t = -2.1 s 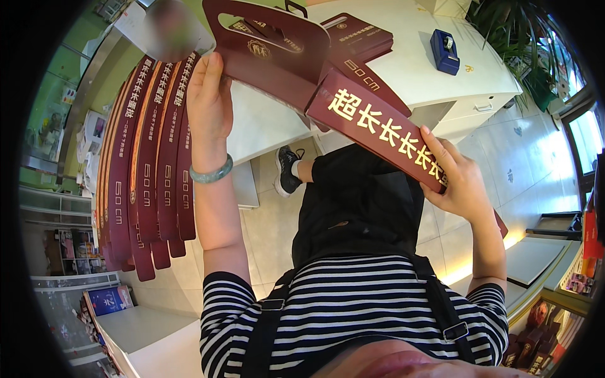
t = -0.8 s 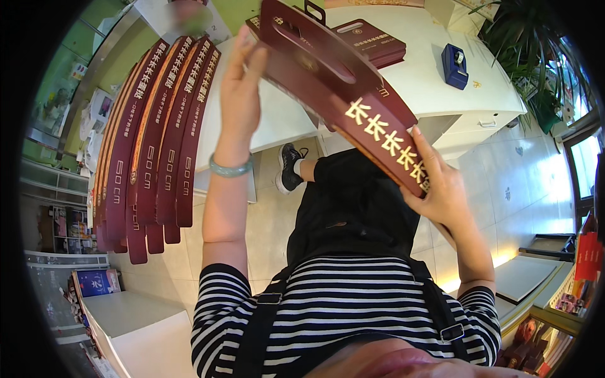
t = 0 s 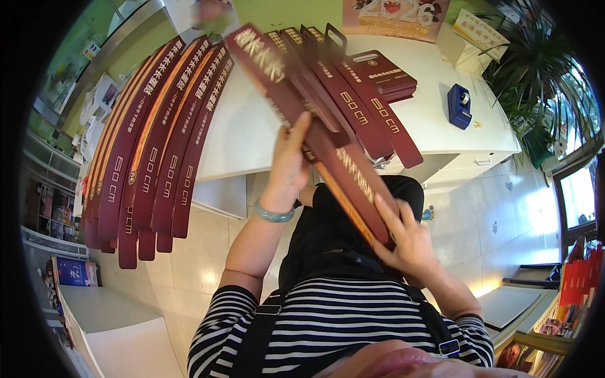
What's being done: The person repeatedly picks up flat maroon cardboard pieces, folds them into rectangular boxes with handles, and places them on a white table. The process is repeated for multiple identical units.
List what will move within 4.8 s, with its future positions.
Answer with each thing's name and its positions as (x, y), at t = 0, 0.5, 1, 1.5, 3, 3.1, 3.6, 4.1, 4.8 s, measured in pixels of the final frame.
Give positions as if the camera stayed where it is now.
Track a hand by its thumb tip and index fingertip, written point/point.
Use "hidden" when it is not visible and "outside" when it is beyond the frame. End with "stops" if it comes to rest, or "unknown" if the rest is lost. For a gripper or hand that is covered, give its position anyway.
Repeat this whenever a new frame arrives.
long maroon egg tart box: (326, 151) (321, 87) (296, 102) (294, 102) (377, 93) stops
maroon cardboard handle sleeve: (307, 109) (295, 35) (290, 69) (293, 67) (355, 50) stops
group of long maroon boxes with handles: (350, 94) (350, 94) (350, 94) (352, 96) (423, 100) stops
stack of flat maroon handle sleeves: (384, 76) (384, 76) (389, 76) (390, 80) (334, 114) (334, 112) hidden hidden (338, 116)
maroon cardboard handle sleeve: hidden hidden hidden hidden hidden hidden (329, 120) (346, 132) (346, 156)
left hand: (297, 113)/(307, 109) (248, 81)/(246, 75) (282, 80)/(280, 70) (284, 81)/(286, 71) (302, 178)/(281, 152) (307, 174)/(288, 148) (296, 152)/(306, 125) (315, 162)/(334, 144) (308, 181)/(321, 167)
right hand: (378, 238)/(378, 195) (341, 126)/(344, 71) (398, 72)/(414, 68) (400, 81)/(399, 83) (353, 115)/(370, 107) (355, 113)/(371, 103) (366, 134)/(367, 126) (375, 164)/(375, 152) (370, 165)/(386, 141)

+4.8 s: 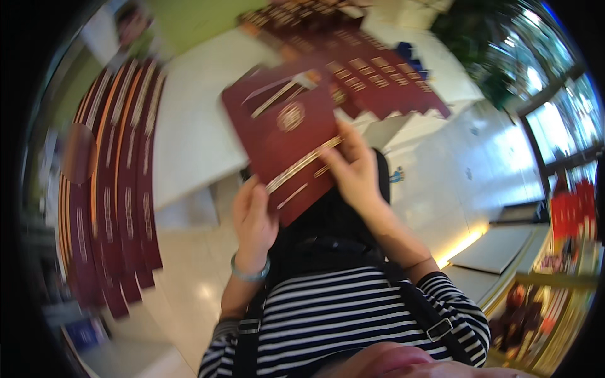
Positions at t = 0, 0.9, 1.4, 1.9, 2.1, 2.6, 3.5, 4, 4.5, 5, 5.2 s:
maroon cardboard handle sleeve: (288, 146) (245, 171) (262, 225) (263, 210) (267, 215) (282, 225) (290, 194) (284, 199) (262, 187) (288, 187) (289, 180)
left hand: (254, 186)/(265, 166) (279, 207)/(279, 181) (221, 193)/(215, 172) (259, 190)/(266, 181) (279, 194)/(274, 181) (270, 192)/(268, 186) (276, 198)/(270, 185) (295, 206)/(283, 178) (270, 172)/(257, 159) (278, 178)/(270, 174) (283, 165)/(275, 163)
right hand: (318, 149)/(331, 118) (296, 181)/(311, 115) (316, 188)/(294, 176) (329, 164)/(306, 151) (289, 198)/(274, 163) (310, 188)/(311, 175) (343, 170)/(349, 152) (322, 170)/(325, 157) (318, 195)/(323, 152) (329, 183)/(326, 164) (329, 174)/(329, 156)

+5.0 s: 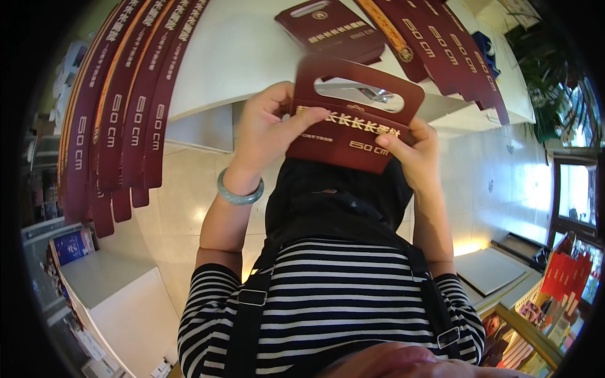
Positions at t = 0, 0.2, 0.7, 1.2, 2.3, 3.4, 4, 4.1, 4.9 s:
maroon cardboard handle sleeve: (352, 118) (358, 109) (356, 133) (363, 111) (328, 108) outside stops
long maroon egg tart box: hidden hidden hidden hidden (94, 107) (112, 95) outside (444, 14) (448, 144)
left hand: (326, 111)/(317, 104) (337, 97)/(327, 93) (345, 127)/(341, 99) (352, 155)/(314, 90) (324, 101)/(321, 91) (136, 73)/(115, 57) (358, 126)/(305, 57) (379, 151)/(339, 61) (272, 3)/(259, 5)
right hand: (377, 136)/(379, 115) (380, 127)/(385, 108) (366, 144)/(373, 108) (368, 131)/(377, 118) (358, 134)/(357, 122) (368, 63)/(404, 34) (319, 55)/outside (373, 88)/outside (435, 174)/(471, 127)

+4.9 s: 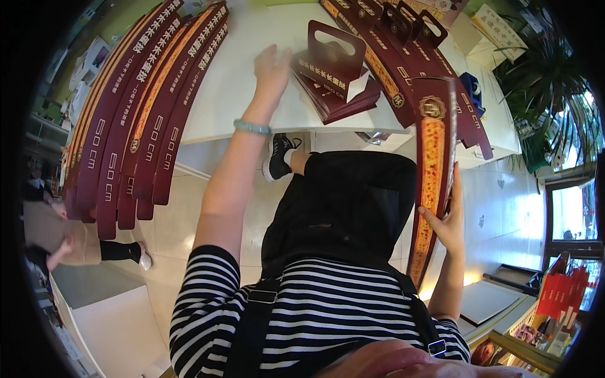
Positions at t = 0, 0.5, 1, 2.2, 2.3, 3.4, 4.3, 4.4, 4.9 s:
maroon cardboard handle sleeve: (331, 64) (326, 57) (314, 56) (323, 99) (315, 92) (400, 20) hidden hidden hidden
long maroon egg tart box: (433, 180) (406, 160) (403, 163) (381, 157) (379, 154) (444, 88) stops
maroon cardboard handle sleeve: hidden hidden hidden hidden hidden hidden (339, 119) (331, 120) (347, 133)
left hand: (288, 47)/(276, 46) (282, 47)/(296, 45) (255, 41)/(267, 40) (267, 101)/(281, 91) (250, 94)/(267, 84) (245, 89)/(234, 72) (318, 129)/(322, 103) (320, 128)/(318, 101) (307, 167)/(322, 136)
right hand: (423, 208)/(455, 164) (401, 195)/(427, 150) (406, 199)/(420, 150) (388, 213)/(421, 167) (396, 218)/(426, 175) (364, 98)/(376, 71) (335, 160)/(347, 115) (355, 175)/(363, 132) (372, 150)/(380, 123)

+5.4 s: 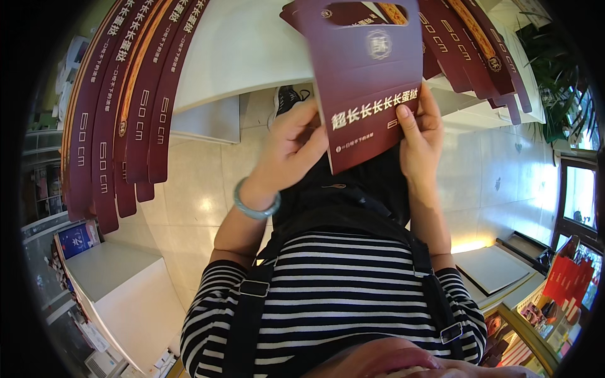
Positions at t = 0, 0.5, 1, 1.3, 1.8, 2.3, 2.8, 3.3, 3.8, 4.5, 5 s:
maroon cardboard handle sleeve: (371, 80) (326, 74) (349, 155) (361, 125) (359, 145) (379, 124) (361, 129) (346, 135) (349, 110) (362, 124) (374, 143)
left hand: (326, 131)/(339, 102) (331, 126)/(330, 87) (302, 92)/(325, 81) (329, 115)/(338, 102) (332, 112)/(326, 108) (332, 120)/(316, 80) (329, 126)/(324, 101) (349, 130)/(340, 104) (350, 120)/(338, 89) (329, 112)/(329, 104) (345, 129)/(348, 116)
right hand: (396, 105)/(404, 73) (346, 134)/(349, 83) (389, 129)/(372, 112) (408, 107)/(395, 81) (361, 123)/(360, 106) (404, 119)/(374, 107) (391, 129)/(400, 130) (363, 125)/(366, 107) (370, 142)/(373, 132) (382, 144)/(387, 129) (372, 156)/(383, 116)

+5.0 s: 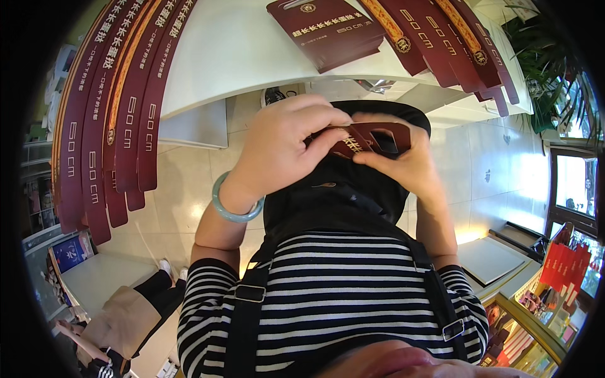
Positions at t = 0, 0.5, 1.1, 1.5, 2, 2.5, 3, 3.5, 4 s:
maroon cardboard handle sleeve: (364, 140) (359, 105) (354, 119) (331, 88) outside outside outside outside (325, 9)
long maroon egg tart box: (128, 83) (128, 83) (128, 83) (128, 83) (128, 83) (119, 83) (402, 7) (374, 127) (430, 132)
left hand: (333, 128)/(336, 115) (342, 146)/(300, 86) (329, 137)/(319, 95) (311, 93)/(305, 81) (156, 58)/(128, 48) (142, 87)/(124, 64) (366, 143)/(324, 55) (357, 80)/(330, 55) outside
right hand: (361, 154)/(371, 114) (359, 134)/(360, 116) (348, 148)/(346, 135) (351, 129)/(354, 111) (345, 23)/(358, 16) (368, 37)/(388, 20) (386, 63)/outside (372, 171)/(404, 100) (421, 165)/(456, 119)

